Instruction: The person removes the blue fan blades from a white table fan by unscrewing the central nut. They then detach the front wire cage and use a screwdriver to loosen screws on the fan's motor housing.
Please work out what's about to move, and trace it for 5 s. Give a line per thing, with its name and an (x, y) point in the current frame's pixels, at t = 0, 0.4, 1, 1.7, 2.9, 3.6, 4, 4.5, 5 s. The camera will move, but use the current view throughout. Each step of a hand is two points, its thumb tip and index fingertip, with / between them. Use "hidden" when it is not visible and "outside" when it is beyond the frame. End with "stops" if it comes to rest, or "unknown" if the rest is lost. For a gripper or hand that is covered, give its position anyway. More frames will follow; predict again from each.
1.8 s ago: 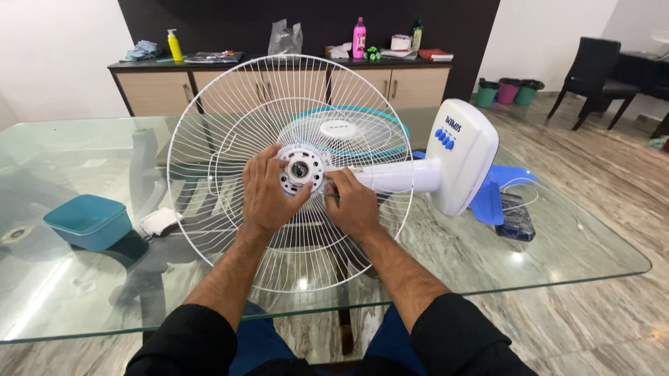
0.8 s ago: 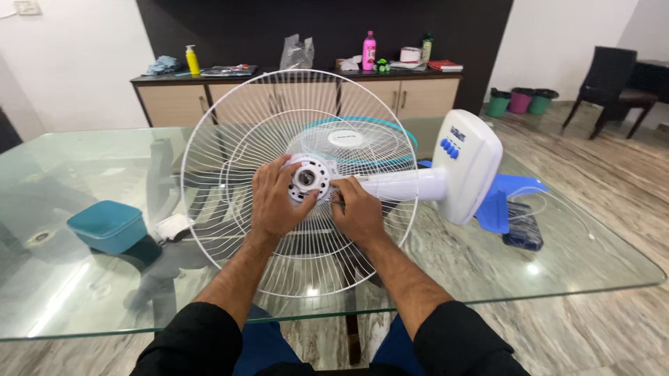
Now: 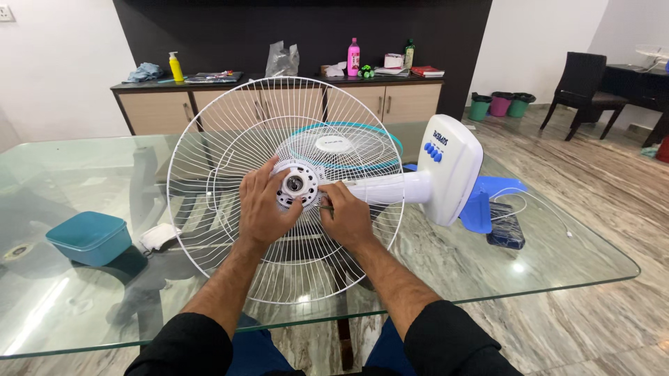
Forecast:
left hand: (297, 201)/(285, 174) (301, 197)/(280, 184) (301, 198)/(280, 187) (300, 195)/(280, 179) (299, 193)/(281, 178) (297, 194)/(282, 176) (293, 192)/(278, 186) (293, 191)/(277, 183) (290, 189)/(283, 180)

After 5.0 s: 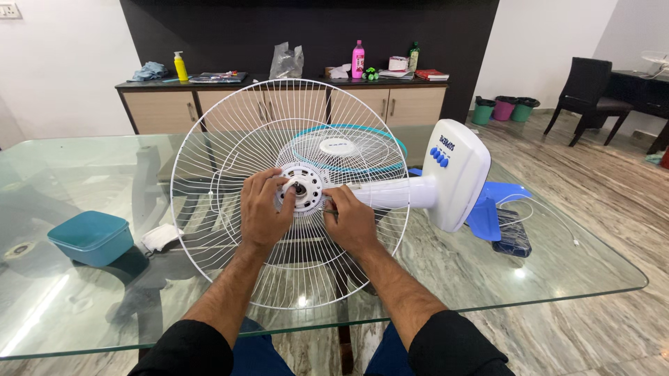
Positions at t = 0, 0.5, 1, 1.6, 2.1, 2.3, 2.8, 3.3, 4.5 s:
left hand: (292, 192)/(286, 182) (290, 191)/(286, 182) (292, 191)/(289, 176) (296, 193)/(289, 166) (308, 197)/(282, 177) (306, 195)/(287, 173) (306, 200)/(285, 174) (304, 205)/(284, 170) (303, 207)/(288, 174)
right hand: (327, 205)/(326, 193) (327, 203)/(326, 193) (301, 216)/(306, 176) (304, 203)/(311, 174) (312, 203)/(313, 176) (312, 202)/(316, 176) (315, 204)/(318, 178) (314, 203)/(314, 172) (301, 210)/(310, 170)

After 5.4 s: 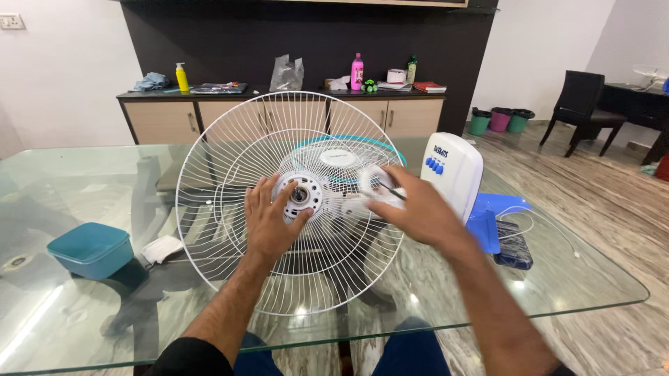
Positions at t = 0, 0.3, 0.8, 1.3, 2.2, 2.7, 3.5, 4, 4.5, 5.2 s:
white wire fan cage: (298, 196) (296, 198) (295, 198) (288, 206) (273, 206) (274, 196) (205, 191) stops
white plastic ring nut: (374, 182) (464, 269) (473, 261) stops
green-handled screwdriver: (393, 192) (468, 262) (470, 249) (450, 241) (353, 247) (352, 218) (371, 219) (396, 210) (392, 206) (348, 233)
left hand: (311, 214)/(294, 184) (308, 215)/(293, 186) (307, 214)/(295, 195) (300, 218)/(291, 215) (293, 218)/(277, 211) (277, 271)/(274, 268) (170, 240)/(185, 220) (295, 217)/(281, 213) (310, 229)/(306, 219) (323, 217)/(325, 199)
right hand: (372, 207)/(383, 175) (461, 285)/(479, 265) (460, 269)/(483, 258) (431, 248)/(455, 256) (337, 254)/(334, 246) (333, 218)/(328, 224) (364, 222)/(358, 220) (393, 217)/(406, 196) (388, 208)/(401, 184) (345, 234)/(344, 214)

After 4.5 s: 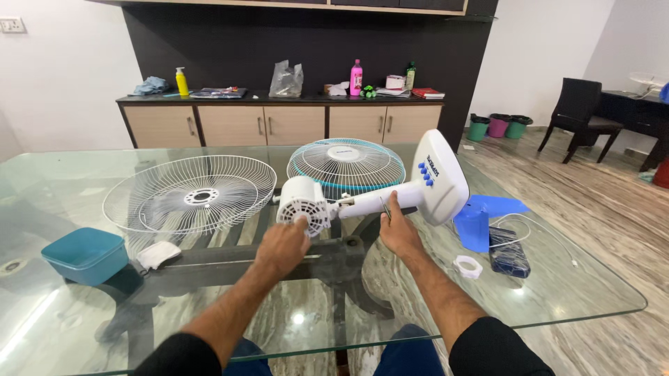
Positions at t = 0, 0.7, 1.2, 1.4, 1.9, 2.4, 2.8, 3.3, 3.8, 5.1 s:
white table fan body: (385, 198) (386, 207) (387, 209) (386, 212) (383, 216) (380, 210) (379, 212) (382, 218) (379, 214) (375, 210)
green-handled screwdriver: (387, 213) (342, 241) (345, 243) (344, 250) (342, 251) (349, 262) (338, 265) (344, 265) (338, 263) (330, 262)
left hand: (305, 237)/(301, 226) (317, 224)/(320, 206) (312, 222)/(319, 210) (312, 225)/(321, 212) (310, 228)/(319, 215) (306, 235)/(308, 220) (313, 231)/(311, 222) (314, 233)/(312, 225) (313, 229)/(311, 220) (312, 227)/(310, 219)
right hand: (383, 215)/(396, 191) (339, 241)/(339, 221) (338, 242)/(342, 232) (336, 247)/(338, 235) (336, 250)/(337, 241) (342, 262)/(342, 251) (336, 271)/(334, 259) (339, 266)/(339, 257) (333, 264)/(333, 260) (326, 262)/(327, 260)

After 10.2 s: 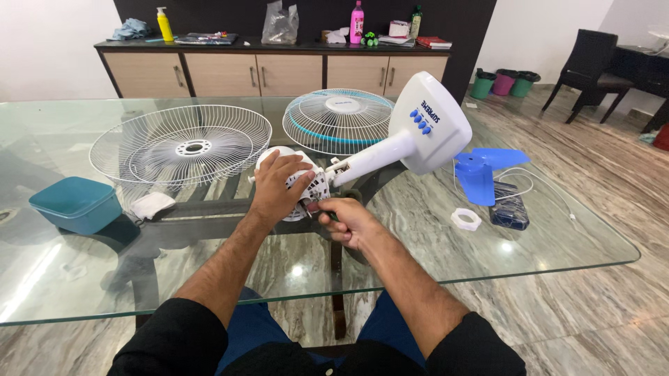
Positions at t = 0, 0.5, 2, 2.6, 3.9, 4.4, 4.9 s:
green-handled screwdriver: (327, 213) (321, 204) (321, 199) (328, 221) (325, 203) stops
right hand: (322, 202)/(312, 207) (319, 206)/(315, 211) (332, 210)/(329, 207) (323, 208)/(315, 222) (326, 202)/(320, 196) (324, 216)/(320, 197) (325, 206)/(317, 204)

